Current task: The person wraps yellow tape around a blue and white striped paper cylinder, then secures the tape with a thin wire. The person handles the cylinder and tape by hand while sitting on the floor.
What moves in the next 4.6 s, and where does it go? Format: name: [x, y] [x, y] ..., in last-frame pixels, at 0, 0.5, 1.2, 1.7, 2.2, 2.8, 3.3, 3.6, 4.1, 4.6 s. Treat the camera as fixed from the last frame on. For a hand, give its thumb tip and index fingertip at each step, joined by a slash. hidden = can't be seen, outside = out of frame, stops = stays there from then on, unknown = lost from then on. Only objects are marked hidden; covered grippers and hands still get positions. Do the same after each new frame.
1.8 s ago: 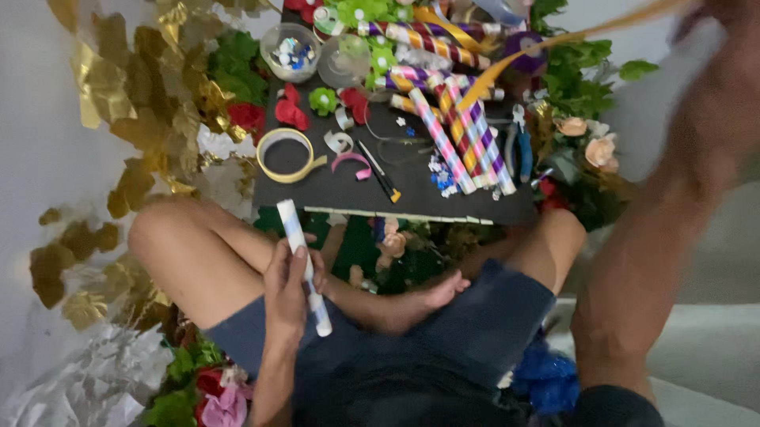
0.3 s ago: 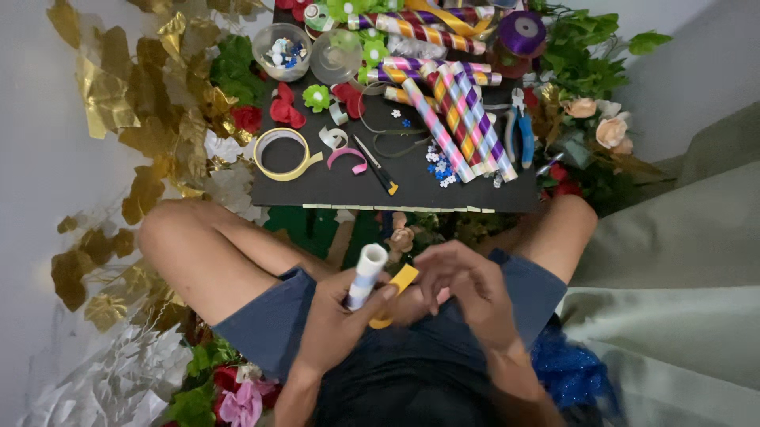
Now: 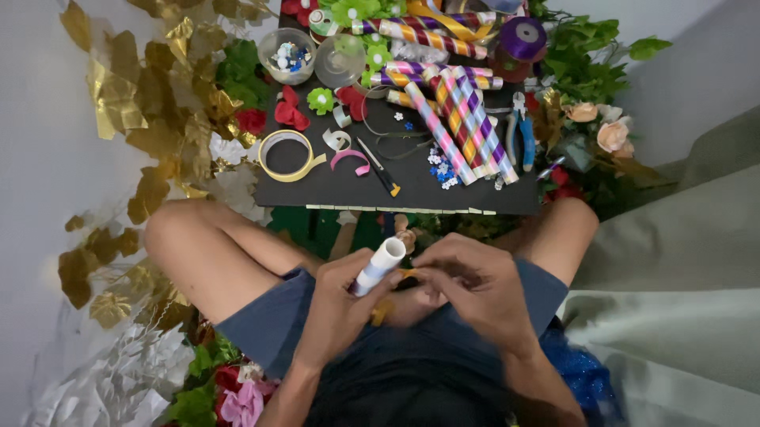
blue and white striped paper cylinder: [376, 269] [333, 240] [399, 320] [398, 321] [389, 324] [384, 320] stops
yellow ribbon tape strip: [389, 297] [385, 279] [398, 301] [397, 277] [385, 279] [374, 276] [368, 277] stops
small pale piece of adhesive tape: [489, 212] [489, 212] [489, 212] [489, 212] [489, 212] [489, 212] [476, 216] [387, 281] [380, 276] [380, 278]
left hand: [401, 273]/[371, 291] [324, 225]/[350, 214] [399, 290]/[393, 243] [406, 286]/[403, 252] [389, 285]/[381, 251] [379, 284]/[379, 268] [373, 283]/[375, 267] [371, 287]/[374, 271] stops
right hand: [419, 268]/[412, 265] [443, 276]/[437, 278] [416, 279]/[411, 263] [406, 269]/[403, 253] [406, 254]/[404, 246] [496, 211]/[494, 225] [486, 208]/[485, 219] [388, 276]/[392, 277] [382, 268]/[382, 276] [381, 270]/[380, 275]

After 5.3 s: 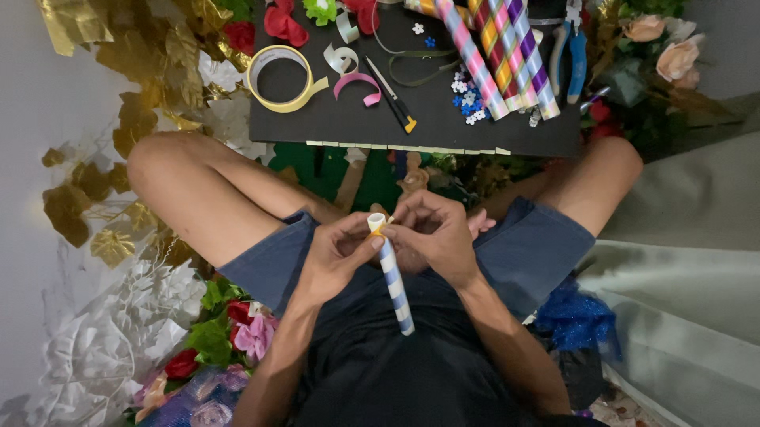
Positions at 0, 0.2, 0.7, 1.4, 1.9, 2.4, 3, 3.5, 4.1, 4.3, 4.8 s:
blue and white striped paper cylinder: [392, 274] [393, 275] [397, 280] [397, 280] [397, 279] [396, 235] [422, 230] [423, 231] [415, 224] [418, 221] [431, 231]
yellow ribbon tape strip: [379, 234] [380, 235] [385, 249] [386, 248] [380, 225] [374, 203] [393, 193] [393, 191] [393, 185] [393, 183] [410, 188]
left hand: [388, 241]/[394, 222] [386, 242]/[395, 219] [386, 255]/[386, 224] [389, 252]/[377, 225] [388, 250]/[378, 223] [377, 201]/[362, 172] [396, 205]/[397, 212] [397, 199]/[395, 212] [399, 195]/[393, 212] [402, 191]/[397, 208] [409, 197]/[406, 210]
right hand: [381, 229]/[391, 218] [388, 231]/[394, 221] [395, 214]/[394, 212] [384, 248]/[383, 237] [379, 246]/[383, 231] [392, 254]/[392, 236] [426, 237]/[417, 234] [427, 236]/[414, 233] [405, 244]/[417, 180] [407, 232]/[407, 175] [420, 228]/[421, 171]

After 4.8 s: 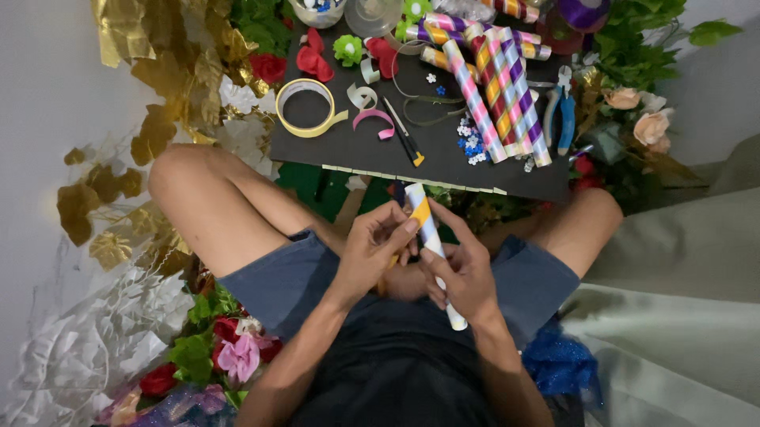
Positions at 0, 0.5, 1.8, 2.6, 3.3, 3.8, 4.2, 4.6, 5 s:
blue and white striped paper cylinder: [436, 256] [428, 255] [430, 254] [431, 253] [429, 246] [427, 247] [426, 247] [427, 242] [433, 229]
right hand: [425, 252]/[429, 201] [415, 258]/[435, 195] [420, 265]/[427, 205] [427, 257]/[431, 209] [419, 252]/[421, 209] [459, 252]/[447, 212] [440, 235]/[430, 207] [439, 225]/[423, 207] [434, 225]/[432, 197]

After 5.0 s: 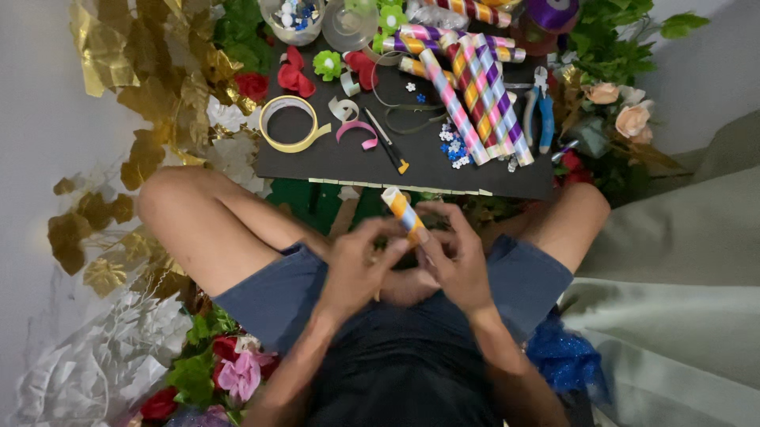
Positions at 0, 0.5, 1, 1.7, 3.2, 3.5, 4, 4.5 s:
blue and white striped paper cylinder: [418, 235] [405, 242] [422, 218] [428, 204] [424, 210] [420, 209] [410, 201] [411, 203]
yellow ribbon tape strip: [411, 235] [412, 268] [401, 234] [400, 220] [405, 224] [410, 236] [407, 223] [412, 224]
left hand: [410, 241]/[406, 231] [410, 257]/[422, 243] [389, 232]/[390, 211] [388, 226]/[391, 202] [395, 238]/[394, 228] [399, 236]/[403, 210] [392, 235]/[386, 212] [398, 239]/[396, 220]
right hand: [419, 232]/[416, 204] [419, 254]/[406, 200] [498, 271]/[487, 251] [410, 228]/[414, 237] [405, 222]/[415, 230] [397, 226]/[408, 228] [413, 226]/[417, 228] [429, 223]/[435, 230]

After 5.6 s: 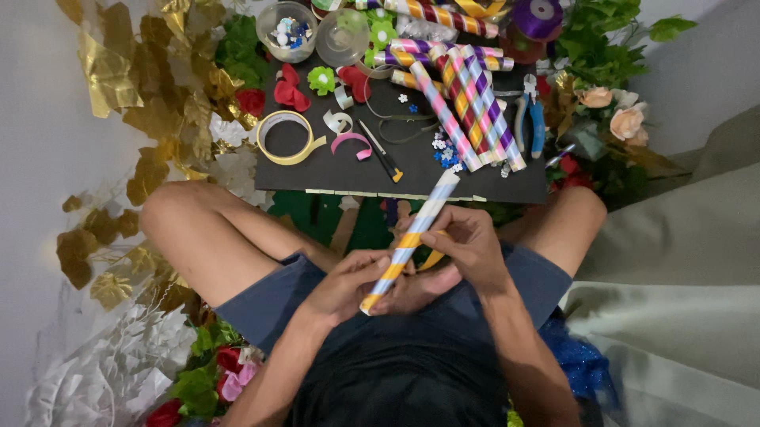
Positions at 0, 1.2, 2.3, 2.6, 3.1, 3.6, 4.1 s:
blue and white striped paper cylinder: [410, 242] [390, 236] [405, 258] [401, 244] [390, 245] [394, 260] [398, 276]
left hand: [393, 260]/[409, 270] [388, 253]/[393, 222] [398, 259]/[419, 249] [416, 247]/[403, 214] [397, 248]/[395, 214] [401, 262]/[406, 231] [399, 273]/[417, 252]
right hand: [407, 231]/[421, 241] [428, 226]/[434, 229] [423, 233]/[429, 234] [415, 229]/[420, 229] [428, 224]/[431, 226] [437, 225]/[440, 228] [434, 232]/[441, 235]

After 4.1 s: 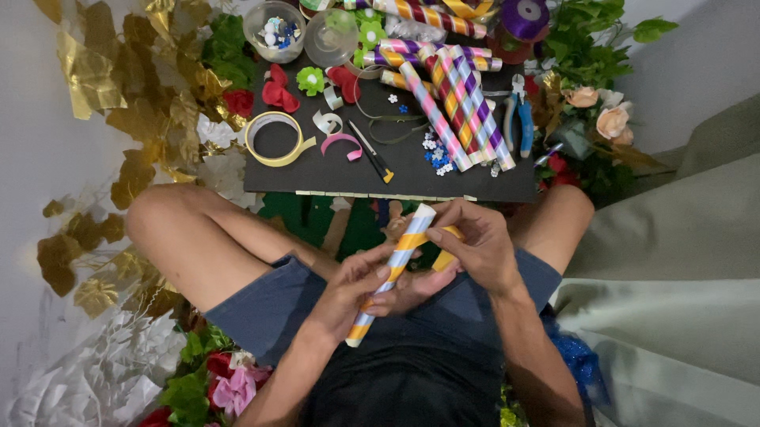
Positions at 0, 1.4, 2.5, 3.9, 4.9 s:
blue and white striped paper cylinder: [389, 275] [378, 283] [367, 300] [323, 292] [316, 290]
yellow ribbon tape strip: [414, 241] [405, 234] [402, 250] [328, 224] [339, 224]
black thread snips with yellow end: [372, 153] [372, 153] [372, 153] [383, 175] [352, 248]
left hand: [391, 272]/[408, 251] [391, 259]/[401, 226] [383, 255]/[392, 268] [320, 232]/[337, 244] [317, 234]/[335, 244]
right hand: [426, 230]/[432, 233] [412, 229]/[416, 232] [389, 247]/[392, 252] [394, 198]/[378, 176] [361, 253]/[344, 224]

